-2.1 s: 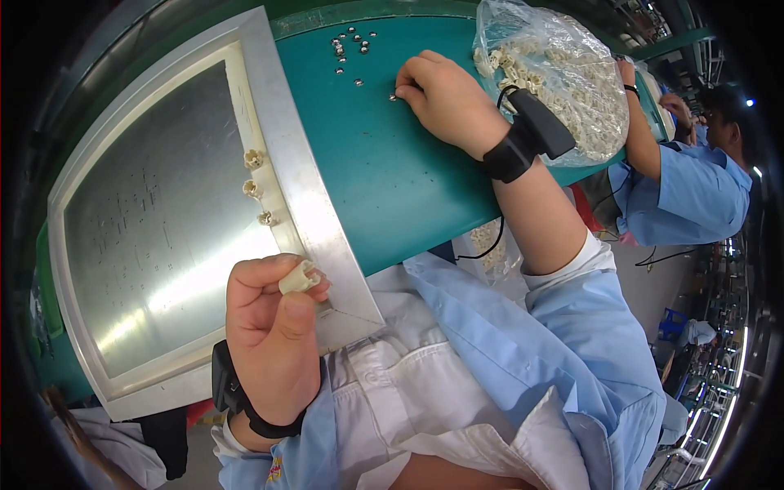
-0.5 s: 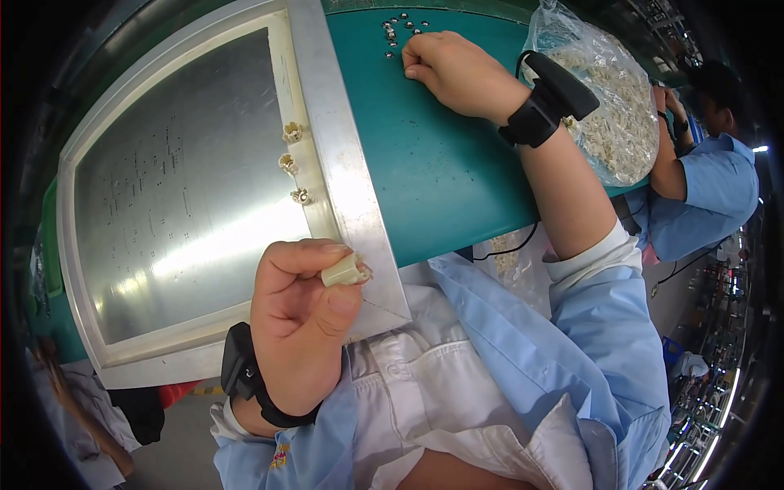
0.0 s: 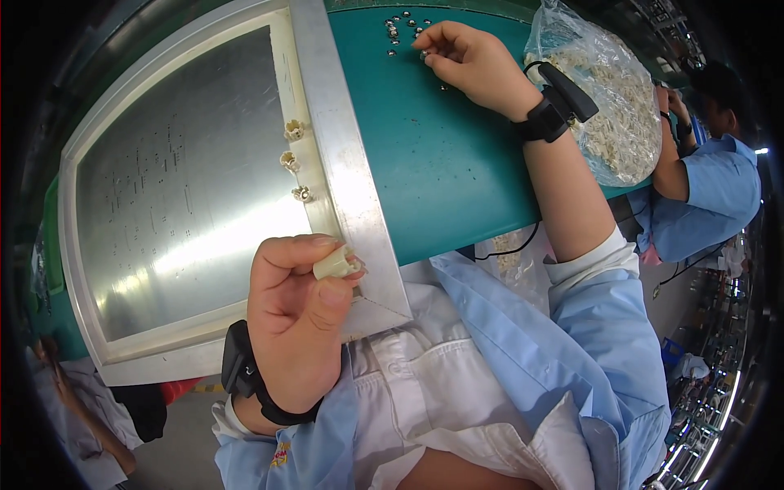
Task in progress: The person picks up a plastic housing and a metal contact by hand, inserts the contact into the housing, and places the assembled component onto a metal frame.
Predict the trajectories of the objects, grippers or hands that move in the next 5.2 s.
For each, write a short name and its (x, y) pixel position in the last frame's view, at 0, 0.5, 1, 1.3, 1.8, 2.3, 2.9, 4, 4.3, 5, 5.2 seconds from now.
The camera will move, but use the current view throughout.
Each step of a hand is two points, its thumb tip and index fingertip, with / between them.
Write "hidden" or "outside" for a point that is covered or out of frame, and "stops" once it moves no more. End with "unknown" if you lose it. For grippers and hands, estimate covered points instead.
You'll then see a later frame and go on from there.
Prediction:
cream plastic housing: (336, 263) (333, 260) (331, 257) (332, 259) (330, 257) (333, 260) (344, 266) (316, 218) (304, 219) stops
small round metal contact: (425, 55) (427, 51) (428, 47) (424, 53) (376, 209) (341, 253) hidden hidden hidden hidden hidden
right hand: (426, 57)/(423, 51) (432, 49)/(424, 42) (437, 49)/(427, 36) (435, 55)/(425, 45) (389, 203)/(373, 187) (358, 255)/(346, 242) (358, 263)/(363, 239) (328, 221)/(288, 188) (325, 216)/(285, 182) (544, 94)/(553, 87) (539, 92)/(550, 79)

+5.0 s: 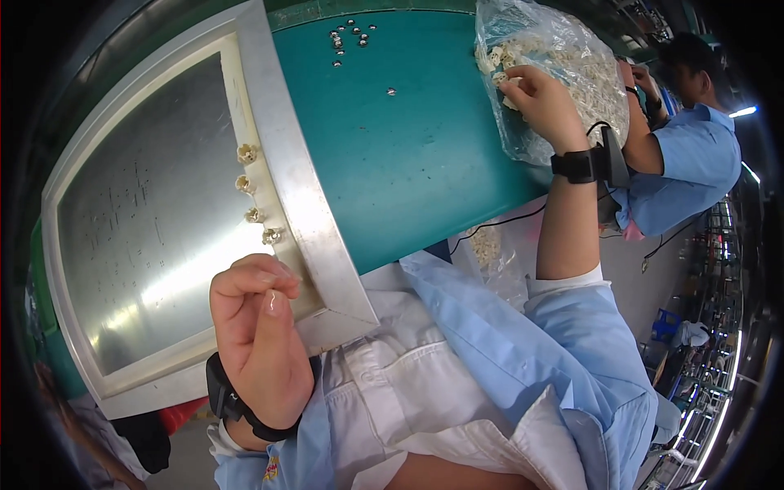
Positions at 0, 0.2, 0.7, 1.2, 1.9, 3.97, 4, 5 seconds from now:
cream plastic housing: hidden (512, 81) (412, 135) (313, 278) (309, 277) (291, 272) (290, 271) (304, 280)
small round metal contact: hidden hidden hidden hidden (357, 48) (358, 125) (346, 139) (312, 268)
left hand: (279, 300)/(265, 278) (295, 296)/(284, 277) (315, 293)/(302, 264) (318, 289)/(309, 250) (317, 294)/(303, 257) (289, 294)/(278, 253) (289, 292)/(277, 251) (299, 300)/(284, 263)
right hand: (507, 85)/(516, 77) (502, 83)/(512, 70) (435, 154)/(400, 109) (353, 284)/(311, 261) (363, 43)/(364, 39) (363, 100)/(349, 102) (354, 122)/(340, 123) (332, 266)/(318, 254)

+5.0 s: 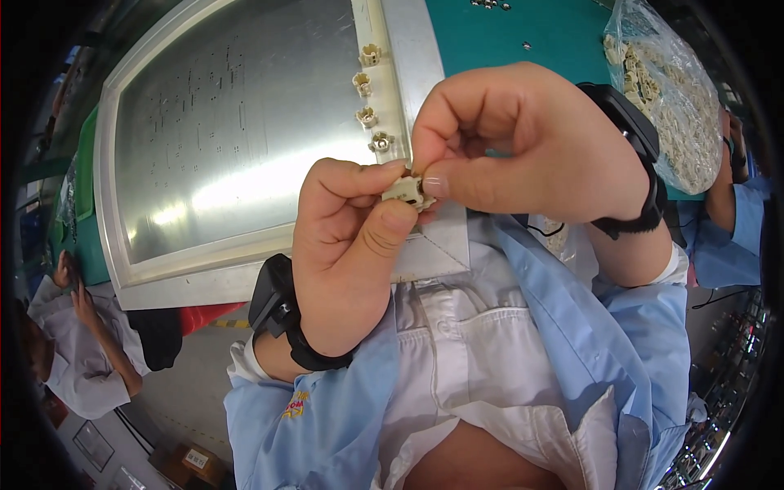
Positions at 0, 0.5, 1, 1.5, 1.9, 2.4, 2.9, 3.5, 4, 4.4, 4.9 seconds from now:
cream plastic housing: (380, 143) (380, 143) (380, 143) (380, 143) (380, 143) (380, 143) (380, 143) (380, 143) (380, 143) (393, 168) (398, 218)
cream plastic housing: (370, 55) (370, 55) (370, 55) (370, 55) (370, 55) (370, 55) (370, 55) (383, 70) (388, 102) (404, 150) (412, 177)
cream plastic housing: (361, 83) (361, 83) (361, 83) (361, 83) (361, 83) (361, 83) (361, 83) (366, 81) (359, 105) (372, 146) (365, 163)
cream plastic housing: (366, 118) (366, 118) (366, 118) (366, 118) (366, 118) (366, 118) (366, 118) (366, 118) (365, 116) (369, 162) (368, 215)
cream plastic housing: (405, 192) (406, 198) (424, 204) (390, 201) (402, 184) (367, 16) (371, 33) (384, 52) (388, 91) (397, 119) (408, 153)
left hand: (398, 210)/(388, 167) (402, 232)/(386, 181) (421, 239)/(395, 202) (367, 232)/(378, 166) (368, 194)/(362, 141) (350, 205)/(330, 170) (366, 209)/(350, 182) (255, 215)/(237, 193) (249, 205)/(238, 181) (245, 204)/(238, 176) (248, 203)/(244, 179)
right hand: (441, 185)/(429, 168) (441, 197)/(436, 184) (448, 208)/(452, 192) (419, 214)/(415, 181) (422, 195)/(407, 150) (381, 17)/(374, 13) (392, 11)/(373, 14) (399, 40)/(379, 47) (386, 80)/(355, 90) (412, 125)/(378, 133) (430, 187)/(388, 192)

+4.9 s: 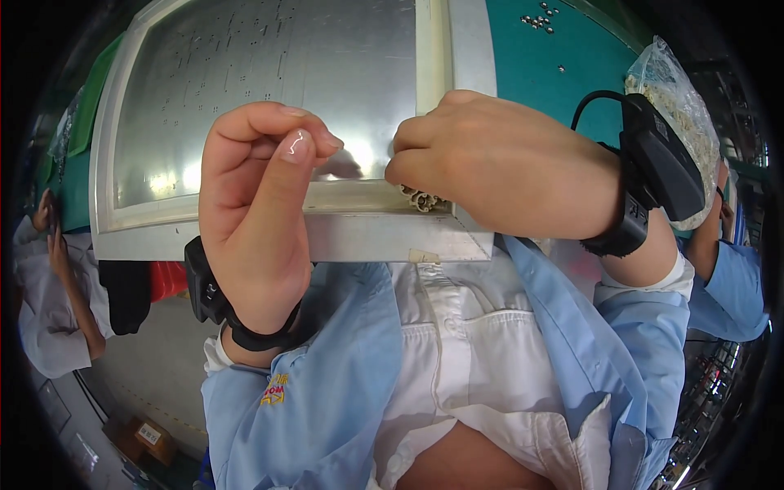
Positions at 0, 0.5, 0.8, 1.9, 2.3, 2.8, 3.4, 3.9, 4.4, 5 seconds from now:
aluminium frame with metal sheet: (277, 91) (277, 91) (275, 78) (258, 81) (242, 86) (236, 76) (248, 76) stops
cream plastic housing: (423, 201) (400, 178) stops
cream plastic housing: (426, 153) (413, 169) stops
cream plastic housing: (406, 137) (398, 150) stops
cream plastic housing: (405, 189) (390, 167) stops
cream plastic housing: (422, 122) (413, 150) stops
left hand: (295, 143)/(298, 116) (321, 170)/(316, 148) (335, 225)/(328, 213) (342, 194)/(324, 222) (316, 187)/(302, 220) (302, 180)/(288, 211) (522, 244)/(537, 232) (557, 246)/(572, 239) (534, 246)/(561, 225) (545, 249)/(562, 240)
right hand: (463, 175)/(420, 173) (535, 96)/(493, 70) (554, 135)/(546, 110) (505, 144)/(508, 105) (483, 133)/(485, 91) (473, 119)/(474, 84) (613, 59)/(606, 42) (571, 59)/(570, 49) (663, 137)/(665, 133) (640, 127)/(647, 115)

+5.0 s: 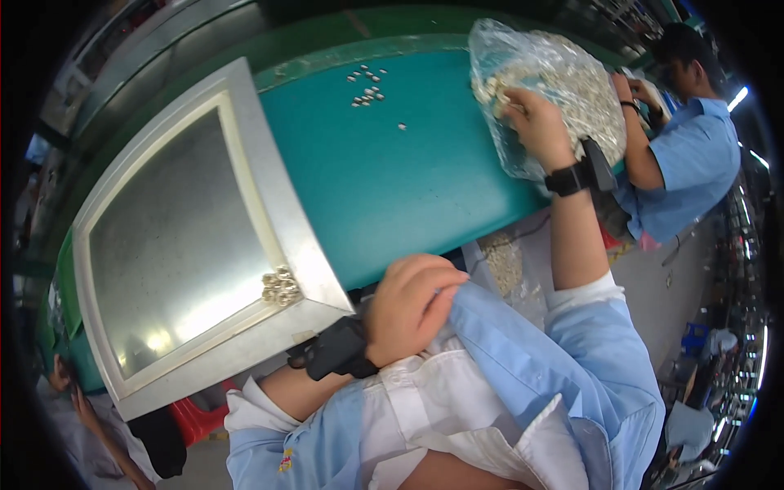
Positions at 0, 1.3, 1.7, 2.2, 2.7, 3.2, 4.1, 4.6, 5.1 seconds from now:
cream plastic housing: (502, 100) (315, 259) (215, 225) (267, 145) (272, 158) (266, 162) (275, 157) (269, 157) (279, 150)
small round metal contact: hidden hidden hidden (380, 90) (373, 104) (381, 89) (380, 91) (377, 88) (301, 144)
left hand: (452, 290)/(460, 275) (291, 257)/(307, 233) (191, 220)/(217, 196) (259, 137)/(276, 130) (265, 148)/(279, 143) (247, 151)/(276, 150) (261, 151)/(282, 145) (257, 150)/(277, 143) (262, 145)/(283, 139)
right hand: (511, 109)/(511, 94) (349, 224)/(343, 204) (379, 75)/(382, 72) (385, 82)/(381, 78) (379, 98)/(381, 94) (385, 85)/(376, 82) (385, 90)/(380, 85) (382, 88)/(371, 86) (307, 138)/(300, 132)

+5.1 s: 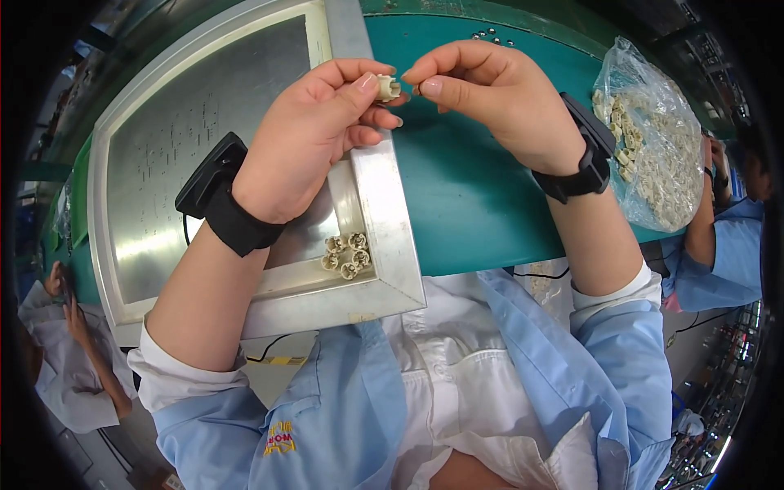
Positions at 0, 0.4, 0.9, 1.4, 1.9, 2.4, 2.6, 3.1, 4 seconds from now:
cream plastic housing: (386, 88) (388, 96) (395, 103) (393, 81) (305, 211) (308, 263) (313, 276) (314, 264) hidden
left hand: (367, 75)/(390, 76) (375, 82)/(397, 85) (383, 95)/(395, 89) (361, 73)/(395, 56) (285, 207)/(288, 193) (304, 270)/(309, 238) (306, 278)/(311, 245) (284, 255)/(284, 221) (446, 281)/(453, 253)
right hand: (428, 87)/(416, 75) (412, 95)/(402, 87) (403, 100)/(401, 102) (456, 54)/(451, 65) (457, 49)/(456, 59) (451, 53)/(450, 64) (448, 58)/(448, 68) (561, 47)/(559, 55) (593, 143)/(590, 121)

